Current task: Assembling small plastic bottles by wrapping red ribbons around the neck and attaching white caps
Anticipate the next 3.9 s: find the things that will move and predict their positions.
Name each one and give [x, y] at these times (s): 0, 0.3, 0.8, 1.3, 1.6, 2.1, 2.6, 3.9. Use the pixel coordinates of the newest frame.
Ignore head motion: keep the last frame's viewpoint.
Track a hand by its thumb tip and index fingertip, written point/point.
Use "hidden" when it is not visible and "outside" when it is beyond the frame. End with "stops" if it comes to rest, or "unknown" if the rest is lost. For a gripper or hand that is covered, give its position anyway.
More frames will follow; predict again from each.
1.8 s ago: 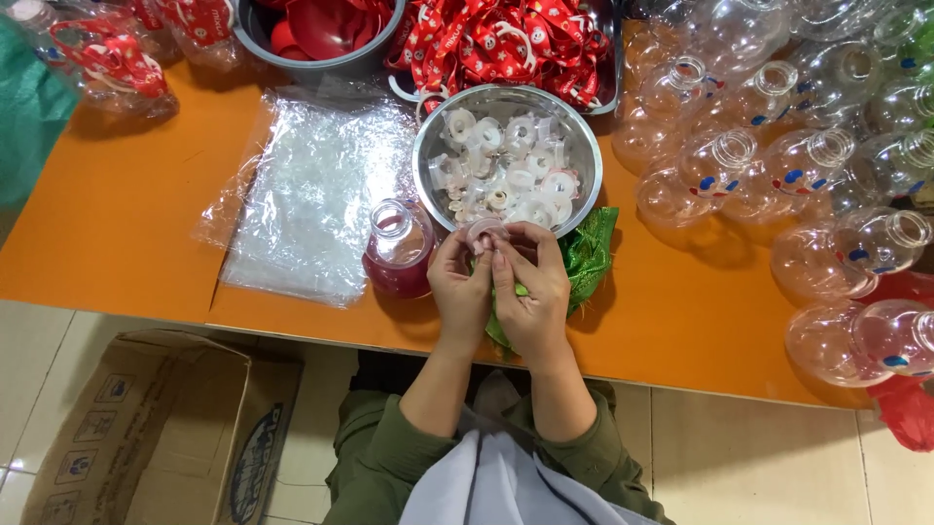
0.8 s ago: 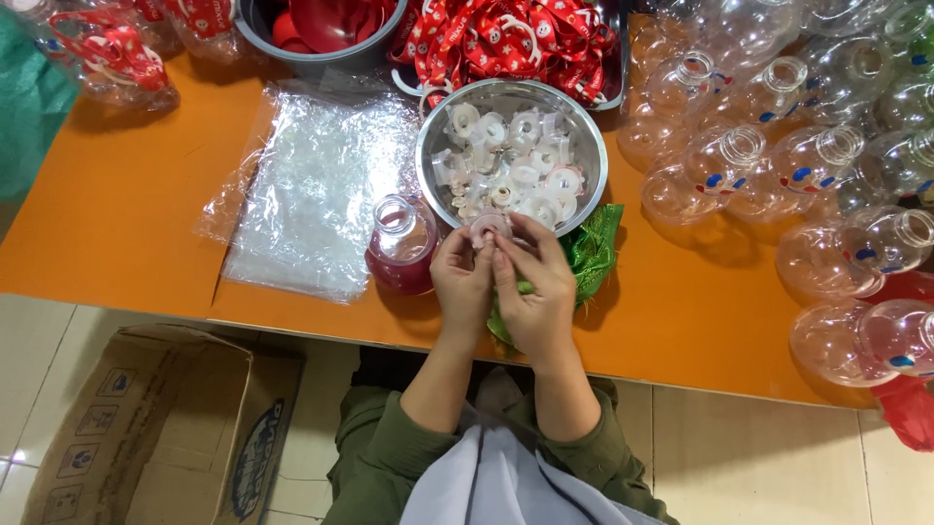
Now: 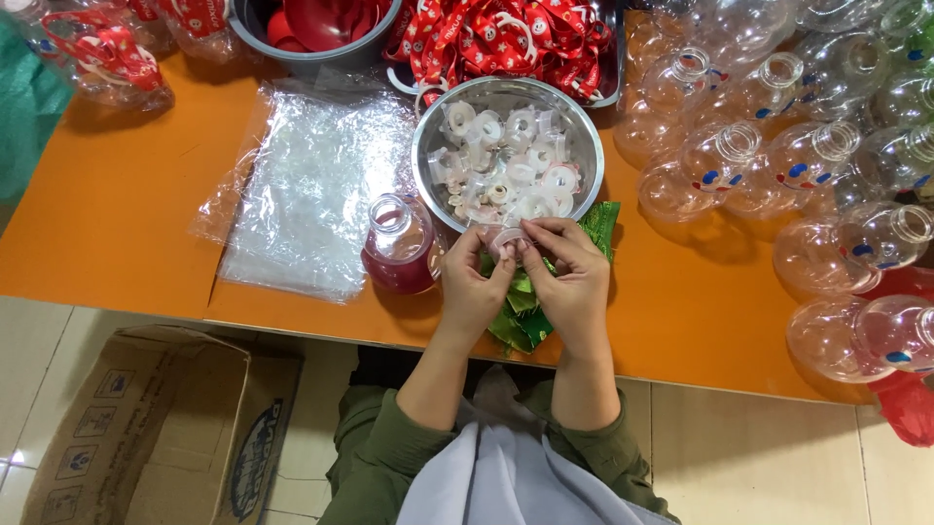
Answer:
right hand: [523, 241]/[524, 222] [527, 238]/[528, 223] [528, 244]/[526, 242] [529, 253]/[535, 261] [523, 254]/[525, 238] [534, 249]/[536, 230] [524, 244]/[522, 227] [529, 235]/[532, 235]

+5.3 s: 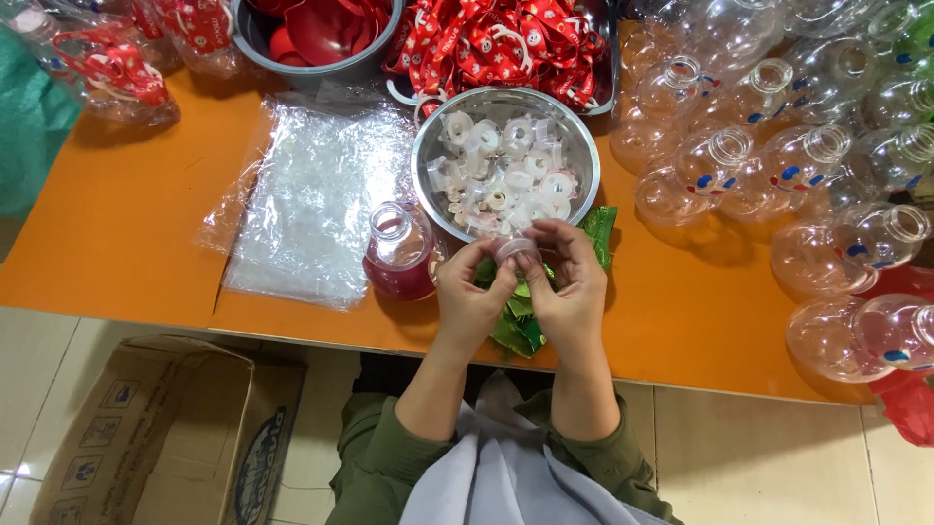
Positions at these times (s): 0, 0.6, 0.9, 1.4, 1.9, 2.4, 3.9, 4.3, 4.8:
white translucent bottle cap: [515, 252] [512, 252] [515, 254] [510, 249] [517, 252] [510, 257] [511, 275] [509, 263] [512, 248]
left hand: [511, 260]/[510, 256] [508, 260]/[509, 259] [514, 259]/[510, 257] [508, 255]/[508, 250] [516, 258]/[508, 250] [508, 263]/[502, 264] [503, 268]/[484, 242] [520, 289]/[488, 234] [509, 283]/[480, 231]
right hand: [520, 255]/[540, 225] [518, 257]/[526, 235] [521, 257]/[531, 232] [515, 253]/[525, 232] [524, 258]/[538, 227] [513, 263]/[524, 238] [513, 270]/[532, 263] [511, 266]/[535, 247] [513, 270]/[523, 226]

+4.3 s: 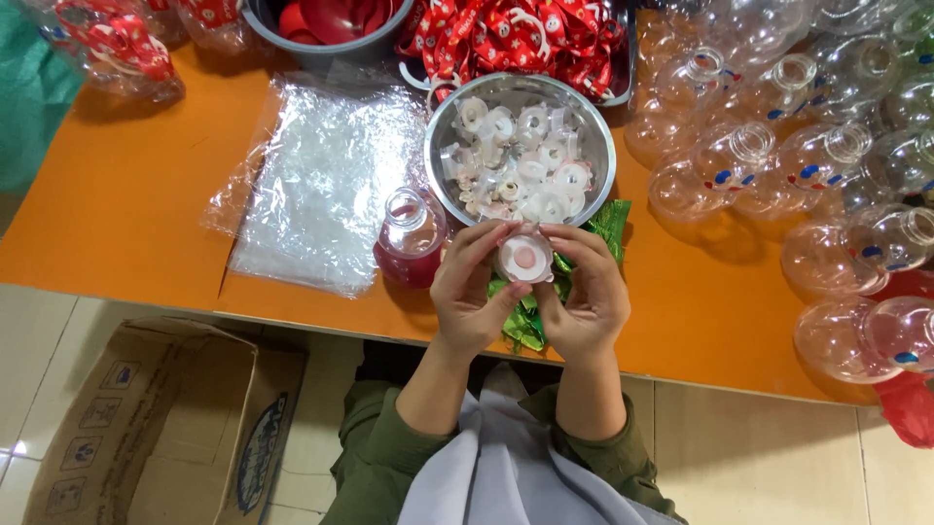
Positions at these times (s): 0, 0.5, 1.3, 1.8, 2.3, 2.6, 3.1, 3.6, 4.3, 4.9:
white translucent bottle cap: [524, 257] [526, 242] [502, 234] [434, 227] [428, 221] [427, 220] [443, 206] [438, 203] stops
clear bottle with red piece: [412, 241] [412, 241] [404, 242] [426, 248] [435, 241] [435, 241] [436, 237] [441, 229] [437, 232] [432, 228]
left hand: [534, 283]/[504, 226] [522, 277]/[497, 223] [441, 244]/[380, 189] [467, 240]/[437, 210] [461, 228]/[429, 208] [462, 228]/[426, 203] [456, 223]/[429, 203] [463, 218]/[433, 195] [461, 219]/[427, 197] [457, 221]/[423, 198]
right hand: [526, 260]/[552, 241] [526, 264]/[538, 220] [526, 234]/[506, 207] [440, 236]/[427, 201] [438, 237]/[408, 213] [435, 232]/[402, 213] [411, 219]/[438, 184] [453, 223]/[424, 161] [423, 222]/[450, 170] [423, 233]/[445, 154]

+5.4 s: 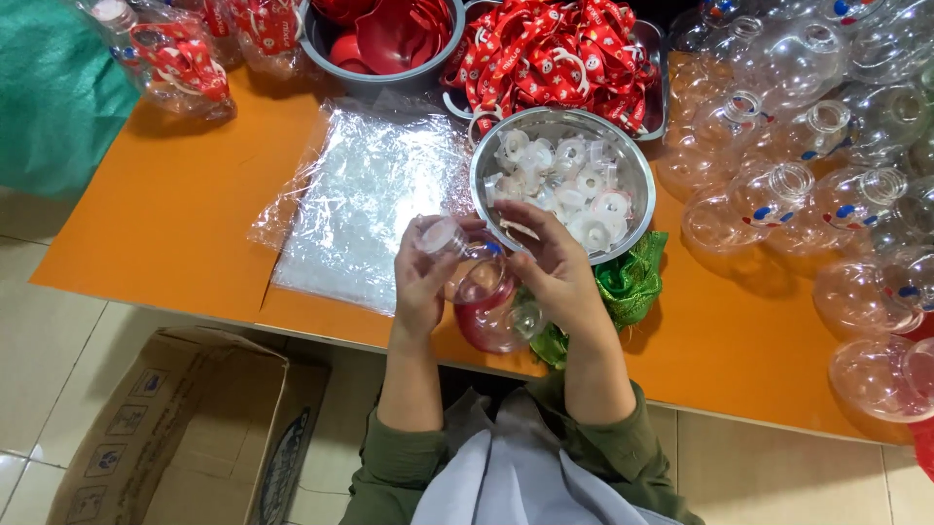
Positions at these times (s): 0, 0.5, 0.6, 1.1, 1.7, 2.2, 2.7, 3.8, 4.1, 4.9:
white translucent bottle cap: [439, 236] [415, 227] [432, 203] [450, 202] [452, 195] [467, 192] [486, 175] [438, 182] [500, 207] [502, 230]
clear bottle with red piece: [485, 292] [477, 293] [482, 278] [503, 259] [506, 261] [518, 265] [522, 259] [463, 255] [492, 279] [492, 281]
left hand: [467, 252]/[455, 221] [403, 257]/[449, 214] [424, 216]/[463, 186] [444, 205]/[480, 187] [442, 195]/[477, 185] [464, 199]/[495, 194] [482, 187]/[508, 172] [464, 258]/[426, 211] [517, 293]/[487, 222] [531, 301]/[486, 226]
right hand: [499, 260]/[501, 200] [523, 378]/[500, 255] [501, 355]/[509, 246] [493, 309]/[577, 219] [490, 336]/[562, 227] [495, 319]/[564, 233] [503, 310]/[558, 230] [468, 330]/[513, 237] [537, 247]/[540, 196] [493, 249]/[490, 187]

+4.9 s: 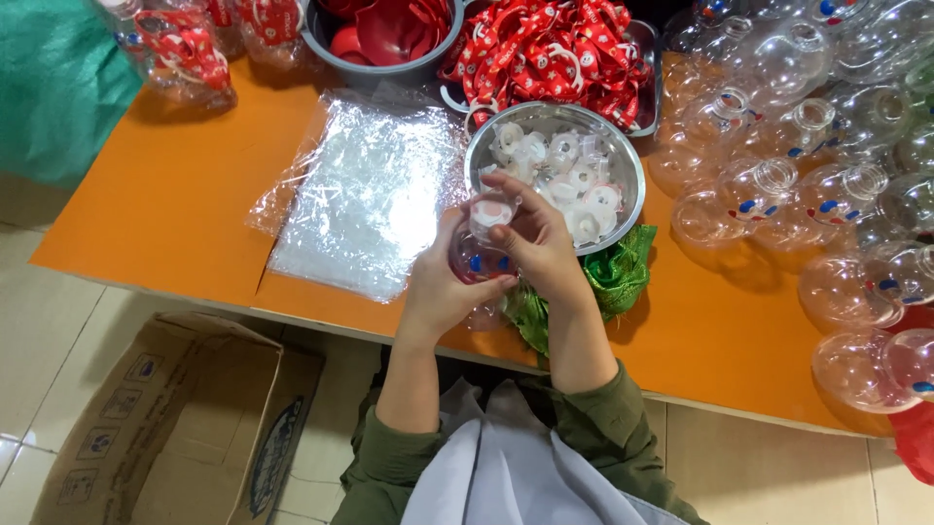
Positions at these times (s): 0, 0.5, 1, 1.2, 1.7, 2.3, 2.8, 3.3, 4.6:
white translucent bottle cap: [492, 211] [484, 211] [435, 177] [445, 177] [441, 196] [436, 195] [438, 196] [449, 189] [449, 189]
clear bottle with red piece: [483, 262] [476, 257] [454, 238] [454, 235] [445, 237] [441, 237] [445, 237] [453, 226] [453, 226]
left hand: [521, 284]/[478, 212] [516, 269]/[469, 210] [483, 225]/[426, 190] [486, 239]/[430, 184] [468, 259]/[420, 195] [465, 267]/[415, 188] [443, 246]/[412, 188] [447, 249]/[430, 227] [570, 135]/[549, 117]
right hand: [484, 231]/[482, 173] [474, 227]/[481, 179] [468, 286]/[484, 220] [452, 284]/[472, 213] [437, 276]/[466, 217] [438, 273]/[467, 219] [434, 277]/[467, 223] [483, 259]/[498, 223] [575, 134]/[562, 100]

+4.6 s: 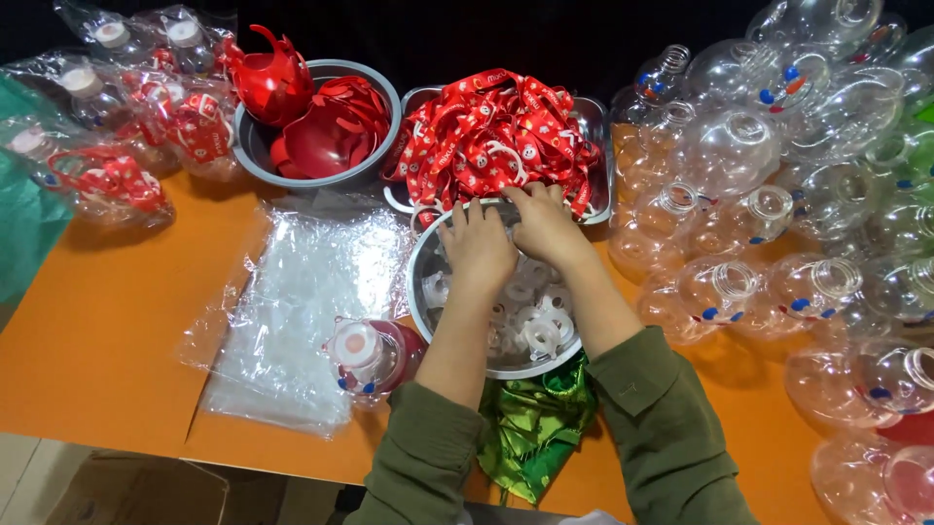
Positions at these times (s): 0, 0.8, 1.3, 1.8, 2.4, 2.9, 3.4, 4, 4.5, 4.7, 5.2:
red patterned ribbon with white ring: [496, 197] [504, 216] [498, 273] [497, 329] [475, 352] [492, 365] [488, 390] [484, 390] [509, 404] [499, 400] [506, 394]
left hand: [512, 234]/[491, 215] [510, 235]/[495, 191] [463, 251]/[491, 250] [461, 328]/[488, 335] [462, 335]/[469, 314] [476, 392]/[510, 364] [469, 419]/[495, 345] [486, 376]/[474, 370] [502, 410]/[517, 375] [519, 410]/[523, 391] [494, 393]/[507, 373]
right hand: [520, 228]/[505, 194] [514, 248]/[498, 240] [525, 289]/[538, 228] [531, 299]/[516, 284] [532, 392]/[499, 371] [505, 383]/[506, 350] [515, 381]/[517, 369] [514, 385]/[507, 379] [550, 384]/[538, 376] [532, 394]/[525, 383] [548, 381]/[544, 368]

